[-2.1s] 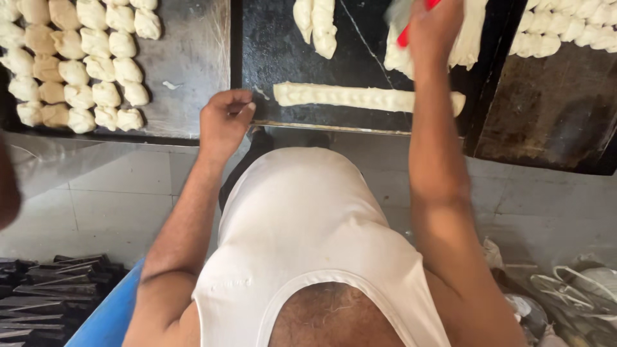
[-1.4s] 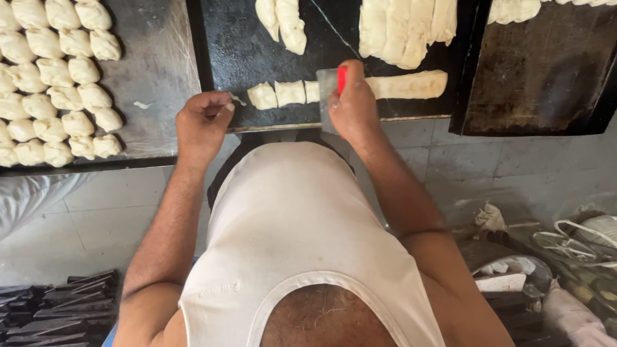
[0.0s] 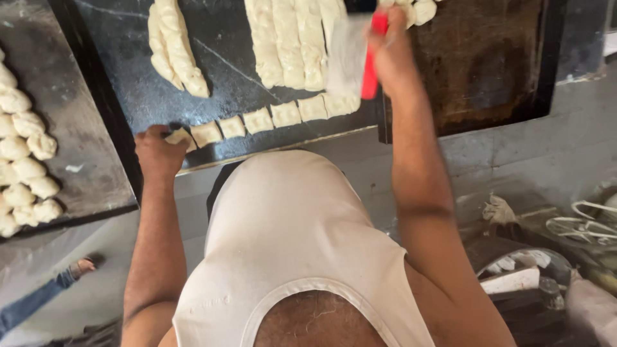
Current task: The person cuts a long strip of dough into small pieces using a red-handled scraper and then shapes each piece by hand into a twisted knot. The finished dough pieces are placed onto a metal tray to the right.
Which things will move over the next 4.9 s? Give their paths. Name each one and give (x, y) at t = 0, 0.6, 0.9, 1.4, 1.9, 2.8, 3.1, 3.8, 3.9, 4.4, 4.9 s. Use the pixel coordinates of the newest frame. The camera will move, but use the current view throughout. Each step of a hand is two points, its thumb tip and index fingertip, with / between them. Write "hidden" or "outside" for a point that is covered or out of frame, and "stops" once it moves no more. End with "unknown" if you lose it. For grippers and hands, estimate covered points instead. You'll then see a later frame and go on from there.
red-handled dough scraper: (355, 56) outside stops
small dough piece: (180, 141) (192, 119) (220, 116) (246, 101) (253, 111) (270, 96) (268, 116) (273, 100) (273, 96) (289, 97) (457, 12)
left hand: (185, 140)/(166, 129) (194, 130)/(185, 113) (214, 125)/(205, 106) (244, 107)/(239, 92) (248, 110)/(248, 93) (268, 111)/(262, 80) (262, 109)/(255, 100) (273, 113)/(266, 85) (276, 106)/(272, 87) (258, 105)/(268, 93) (214, 112)/(214, 106)
right hand: (369, 33)/(376, 20) (328, 61)/(323, 48) (318, 69)/(314, 67) (322, 83)/(318, 77) (258, 107)/(262, 85) (279, 103)/(277, 89) (264, 129)/(267, 123) (276, 100)/(280, 94) (278, 108)/(276, 99) (278, 99)/(281, 79) (469, 12)/(474, 12)

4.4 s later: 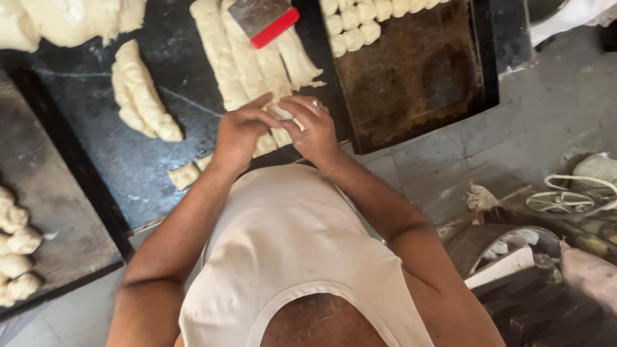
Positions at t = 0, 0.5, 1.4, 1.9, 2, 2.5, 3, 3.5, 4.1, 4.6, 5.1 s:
small dough piece: (292, 117) (426, 21) (389, 35) stops
small dough piece: (183, 175) (183, 175) (177, 161) (254, 121) (263, 118) (264, 123) (261, 134) (279, 122) (266, 125) (261, 127) (317, 104)
left hand: (266, 127)/(275, 115) (224, 140)/(224, 135) (185, 166)/(176, 158) (254, 124)/(251, 109) (260, 124)/(256, 109) (266, 129)/(266, 114) (259, 133)/(259, 113) (279, 138)/(271, 109) (259, 143)/(251, 110) (254, 129)/(256, 115) (266, 120)/(270, 111)
right hand: (285, 119)/(286, 100) (439, 20)/(443, 19) (306, 93)/(304, 88) (304, 95)/(301, 93) (306, 99)/(303, 96) (274, 128)/(275, 110) (265, 145)/(259, 138) (280, 124)/(281, 115) (283, 112)/(283, 109) (262, 145)/(258, 132) (324, 113)/(330, 92)

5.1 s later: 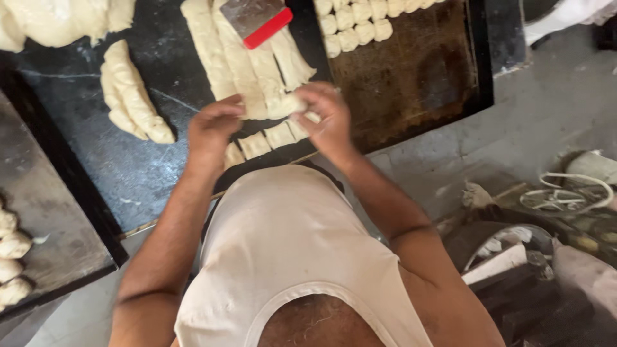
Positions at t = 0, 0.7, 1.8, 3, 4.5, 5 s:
small dough piece: (290, 104) (380, 28) stops
small dough piece: (179, 171) (179, 171) (216, 127) (226, 130) hidden hidden
small dough piece: (232, 155) (232, 155) (232, 155) (232, 155) (231, 123) (245, 119)
left hand: (238, 122)/(242, 113) (197, 155)/(187, 150) (220, 135)/(212, 119) (231, 128)/(233, 115) (226, 137)/(223, 125) (241, 135)/(233, 119)
right hand: (296, 114)/(301, 91) (411, 21)/(408, 21) (279, 83)/(278, 81) (234, 143)/(231, 127) (279, 96)/(272, 91) (241, 123)/(237, 107)

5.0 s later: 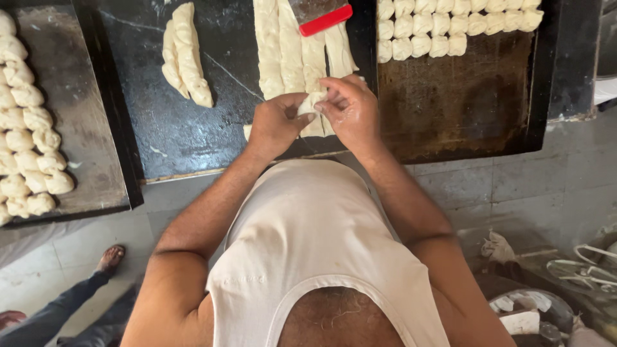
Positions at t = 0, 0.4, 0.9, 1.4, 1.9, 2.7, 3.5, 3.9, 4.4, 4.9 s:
small dough piece: (311, 104) (321, 104) (374, 85) (477, 49) stops
small dough piece: (249, 132) (249, 132) (249, 132) (249, 132) (291, 127) (324, 108) (271, 127) (324, 120) (366, 107) (293, 107)
left hand: (312, 117)/(308, 100) (315, 109)/(322, 97) (306, 109)/(310, 103) (287, 117)/(288, 111) (273, 139)/(262, 130) (302, 117)/(297, 103) (299, 123)/(297, 100) (317, 115)/(322, 101) (331, 123)/(333, 91) (305, 123)/(305, 85)
right hand: (318, 105)/(320, 88) (320, 123)/(320, 110) (387, 89)/(398, 72) (522, 44)/(521, 43) (357, 91)/(358, 83) (350, 95)/(346, 92) (310, 111)/(317, 101) (324, 120)/(328, 113) (333, 108)/(338, 100) (362, 91)/(350, 91)

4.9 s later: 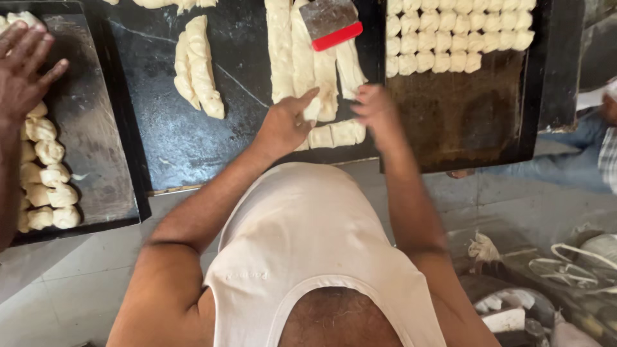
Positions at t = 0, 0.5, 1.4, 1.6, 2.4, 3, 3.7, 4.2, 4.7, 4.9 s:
small dough piece: (312, 108) (331, 115) (528, 65) (564, 58) (487, 62) stops
small dough piece: (305, 138) (305, 138) (305, 138) (305, 138) (298, 135) (302, 120) (324, 117) (304, 111) (323, 116) (337, 114)
left hand: (313, 128)/(313, 92) (328, 120)/(327, 103) (312, 118)/(313, 112) (311, 125)/(311, 120) (299, 136)/(290, 129) (304, 124)/(302, 114) (323, 133)/(319, 100) (304, 121)/(300, 116) (323, 124)/(318, 106) (328, 118)/(332, 106)
right hand: (369, 98)/(356, 98) (343, 120)/(343, 109) (521, 71)/(536, 69) (577, 52)/(580, 56) (343, 98)/(346, 92) (308, 123)/(314, 113) (322, 118)/(326, 109) (365, 112)/(354, 118) (330, 118)/(335, 113) (339, 133)/(338, 122)

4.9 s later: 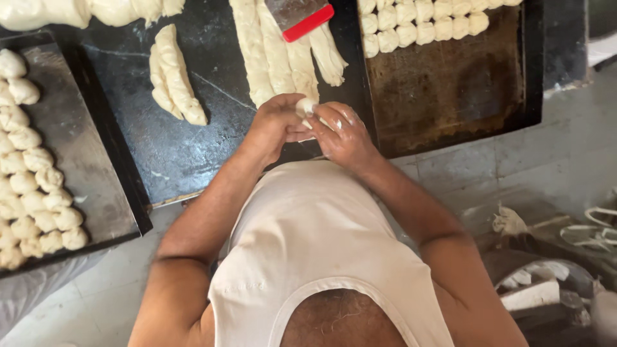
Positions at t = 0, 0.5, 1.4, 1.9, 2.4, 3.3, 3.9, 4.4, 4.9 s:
small dough piece: (307, 108) (382, 82) (467, 33) (501, 14) stops
small dough piece: (309, 127) (309, 127) (309, 127) (303, 134) (304, 120) (318, 118) (304, 113) (326, 113) (409, 77)
left hand: (301, 113)/(304, 100) (299, 111)/(305, 99) (286, 98)/(286, 92) (285, 137)/(280, 121) (302, 129)/(299, 119) (301, 138)/(300, 111) (296, 134)/(285, 88) (325, 114)/(331, 100) (311, 108)/(316, 96)
right hand: (313, 128)/(308, 117) (387, 89)/(403, 68) (434, 47)/(433, 49) (301, 141)/(302, 135) (309, 124)/(311, 118) (303, 125)/(308, 119) (315, 103)/(311, 105) (338, 130)/(336, 120) (428, 83)/(450, 61)

